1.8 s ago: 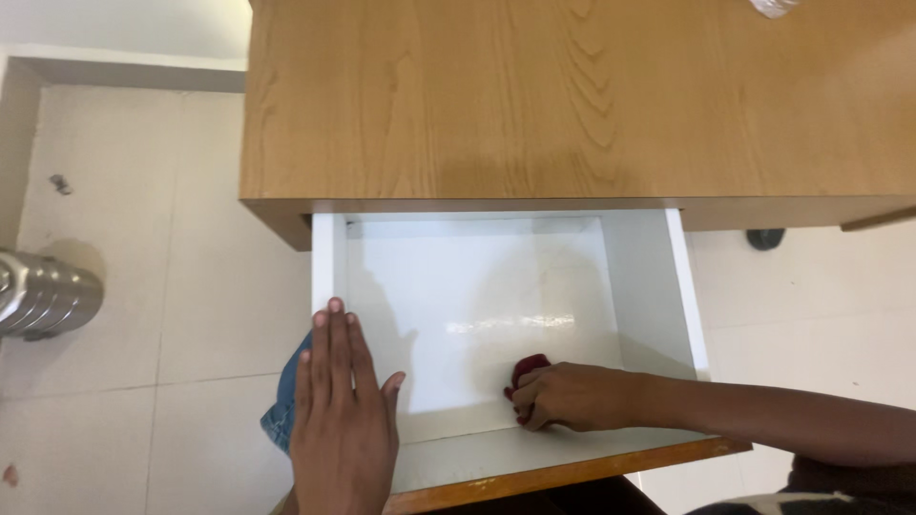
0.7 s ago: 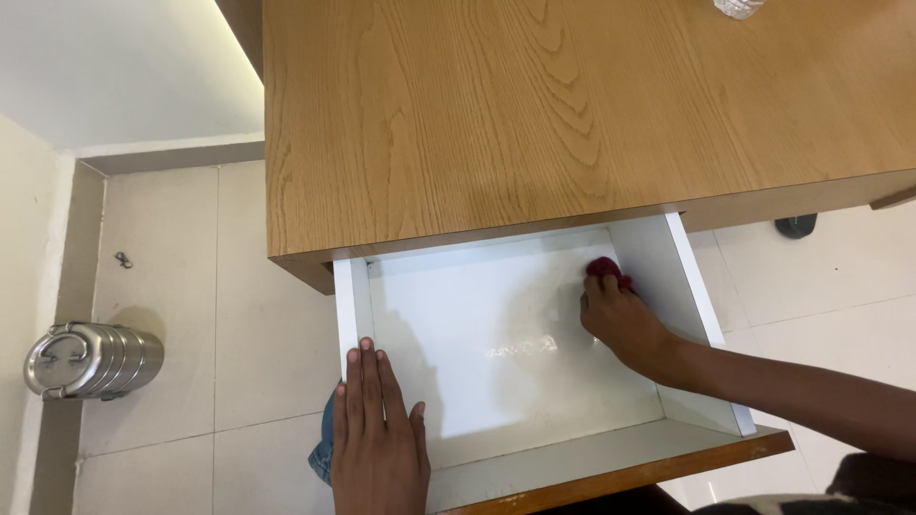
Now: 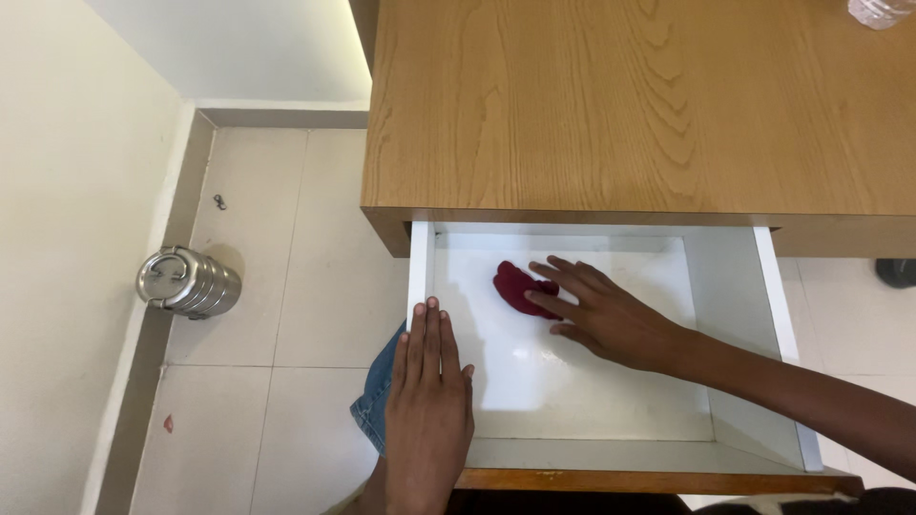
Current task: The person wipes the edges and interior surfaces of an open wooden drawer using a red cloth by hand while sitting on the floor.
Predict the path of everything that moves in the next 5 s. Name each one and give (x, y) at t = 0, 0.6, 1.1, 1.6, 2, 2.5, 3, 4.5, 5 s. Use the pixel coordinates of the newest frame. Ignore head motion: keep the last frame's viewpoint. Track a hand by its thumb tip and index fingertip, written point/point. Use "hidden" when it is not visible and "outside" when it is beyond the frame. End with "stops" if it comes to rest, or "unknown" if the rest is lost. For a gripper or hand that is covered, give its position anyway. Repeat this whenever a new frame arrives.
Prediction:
red cloth: (524, 290) (458, 259) (481, 404) (467, 322) (457, 265) (578, 247) (543, 325) (502, 228) (466, 224)
right hand: (556, 336)/(530, 300) (472, 322)/(456, 275) (487, 413)/(484, 393) (488, 427)/(475, 407) (476, 308)/(452, 290) (606, 272)/(568, 254) (583, 341)/(551, 329) (536, 248)/(501, 235) (501, 244)/(466, 229)

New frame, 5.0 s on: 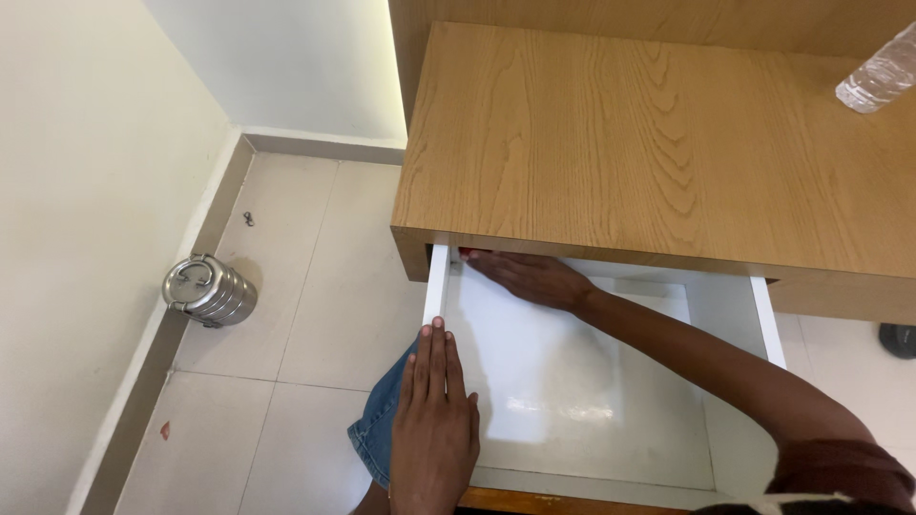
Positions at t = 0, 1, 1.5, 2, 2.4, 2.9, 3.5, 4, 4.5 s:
red cloth: (472, 253) (596, 264) (522, 262) (604, 265) (673, 271) (684, 274) (690, 271) (687, 356) (736, 366)
right hand: (504, 274)/(472, 258) (647, 283)/(598, 270) (558, 279)/(520, 266) (648, 280)/(605, 265) (715, 302)/(712, 303) (699, 311)/(693, 303) (716, 316)/(701, 284) (711, 387)/(704, 387) (754, 409)/(725, 386)

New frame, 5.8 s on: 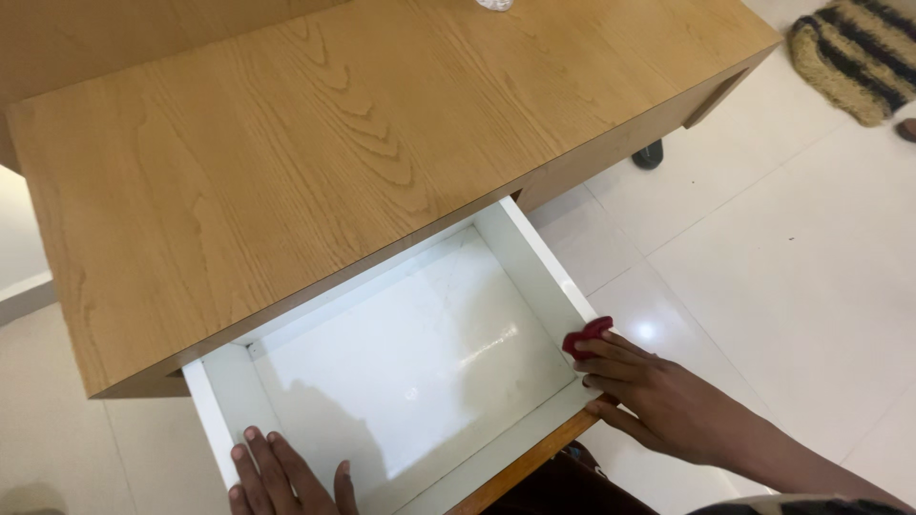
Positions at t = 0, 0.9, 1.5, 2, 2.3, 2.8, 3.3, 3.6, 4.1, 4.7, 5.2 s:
red cloth: (587, 338) (508, 286) (513, 313) (487, 338) (465, 360) (272, 379) (319, 336) (345, 313) (466, 261) (516, 384) (425, 475)
left hand: (337, 468)/(271, 437) (342, 470)/(291, 431) (340, 470)/(292, 432) (346, 474)/(300, 432) (335, 481)/(269, 455) outside/(246, 476) (312, 501)/(257, 472) (329, 496)/(268, 471) (333, 492)/(278, 459) (330, 487)/(279, 452) outside/(215, 494)
right hand: (591, 399)/(589, 379) (544, 312)/(548, 315) (544, 334)/(543, 336) (547, 354)/(542, 356) (484, 373)/(475, 365) (293, 393)/(262, 366) outside (373, 328)/(346, 317) (472, 261)/(478, 262) (528, 380)/(530, 384) (459, 475)/(444, 481)

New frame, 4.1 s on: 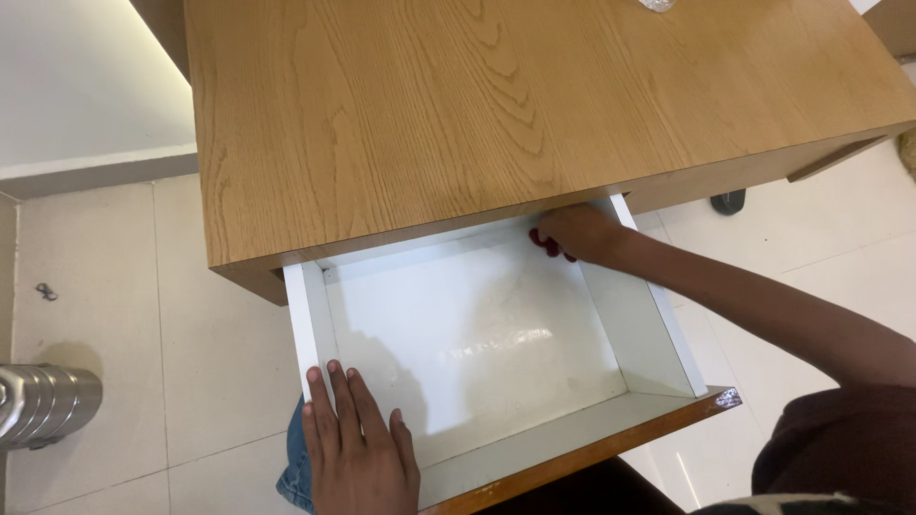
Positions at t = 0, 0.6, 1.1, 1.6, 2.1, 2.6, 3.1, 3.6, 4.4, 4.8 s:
red cloth: (550, 243) (575, 372) (460, 431) (386, 403) (384, 430) (361, 362) (339, 294) (326, 351) (296, 487) outside
left hand: (393, 416)/(350, 369) (391, 410)/(352, 364) (349, 425)/(300, 380) (347, 427)/(286, 387) (345, 425)/(288, 388) (352, 425)/(289, 390) (352, 425)/(289, 390) (350, 424)/(289, 390) outside outside/(278, 494)
right hand: (556, 245)/(561, 247) (588, 372)/(591, 375) (494, 441)/(477, 442) (390, 411)/(360, 404) (420, 458)/(392, 472) (395, 461)/(405, 446) (365, 314)/(325, 303) (392, 435)/(390, 427) outside outside

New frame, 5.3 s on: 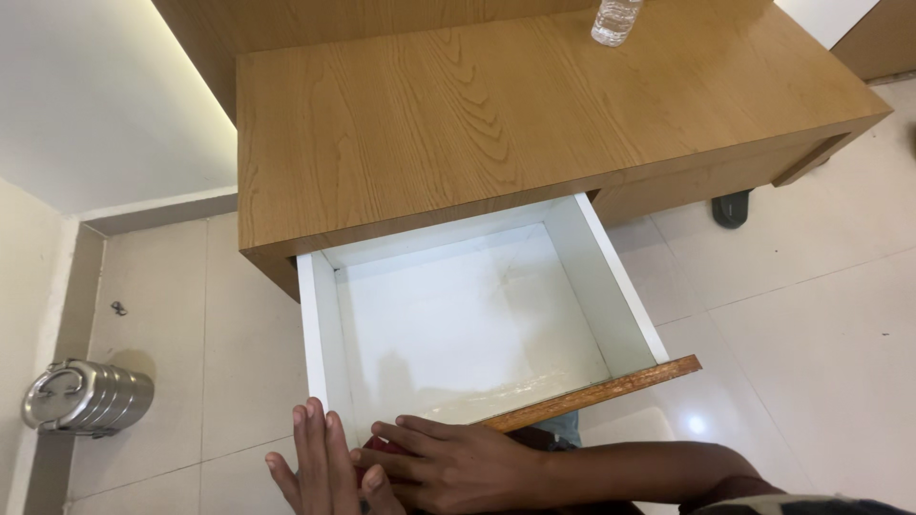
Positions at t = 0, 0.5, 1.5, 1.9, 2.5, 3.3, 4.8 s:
red cloth: (379, 454) (630, 387) (617, 275) (602, 251) (700, 292) (531, 275) (351, 270)
wooden drawer with white interior: (472, 326) (472, 326) (472, 326) (472, 326) (472, 326) (478, 255) (443, 257)
left hand: (366, 453)/(329, 413) (446, 381)/(409, 321) (369, 372)/(317, 339) (367, 359)/(316, 323) (351, 322)/(292, 291) (369, 231)/(327, 188) (334, 292)/(328, 278)
right hand: (413, 507)/(380, 476) (631, 405)/(617, 372) (590, 277)/(590, 223) (577, 248)/(576, 196) (707, 292)/(693, 253) (500, 303)/(522, 269) (342, 296)/(338, 263)

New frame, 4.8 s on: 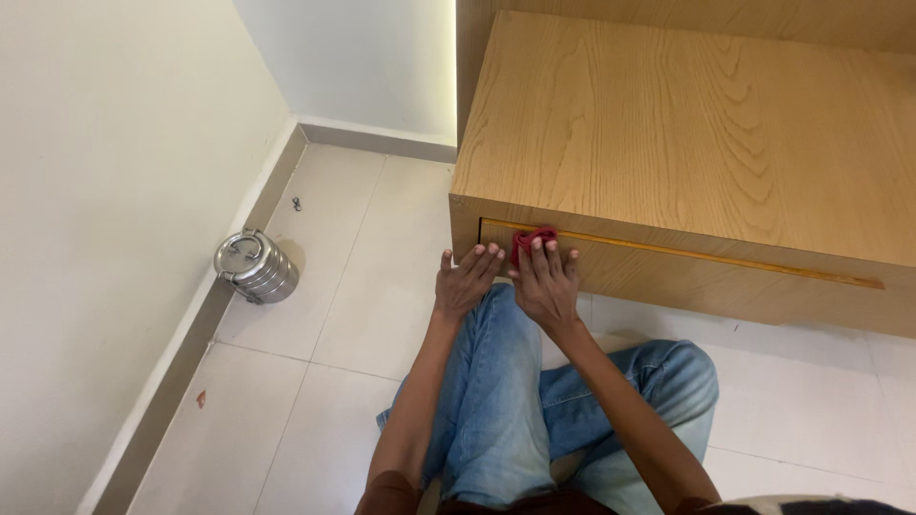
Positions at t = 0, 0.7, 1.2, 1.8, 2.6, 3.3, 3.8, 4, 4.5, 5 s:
red cloth: (531, 245) (536, 235) (660, 274) (692, 277) (500, 201) (458, 216) (589, 285) (660, 247) (669, 113) (662, 101)
left hand: (494, 258)/(501, 243) (487, 251)/(488, 237) (490, 252)/(490, 228) (502, 255)/(498, 229) (463, 281)/(433, 260) (453, 281)/(428, 258) (581, 297)/(580, 268) (653, 240)/(649, 237) (677, 77)/(674, 75) (626, 76)/(621, 54)
right hand: (509, 265)/(523, 234) (526, 253)/(529, 227) (634, 273)/(682, 259) (687, 276)/(746, 271) (475, 235)/(488, 203) (473, 246)/(451, 220) (589, 267)/(594, 229) (692, 211)/(706, 206) (727, 83)/(733, 59) (752, 98)/(741, 76)

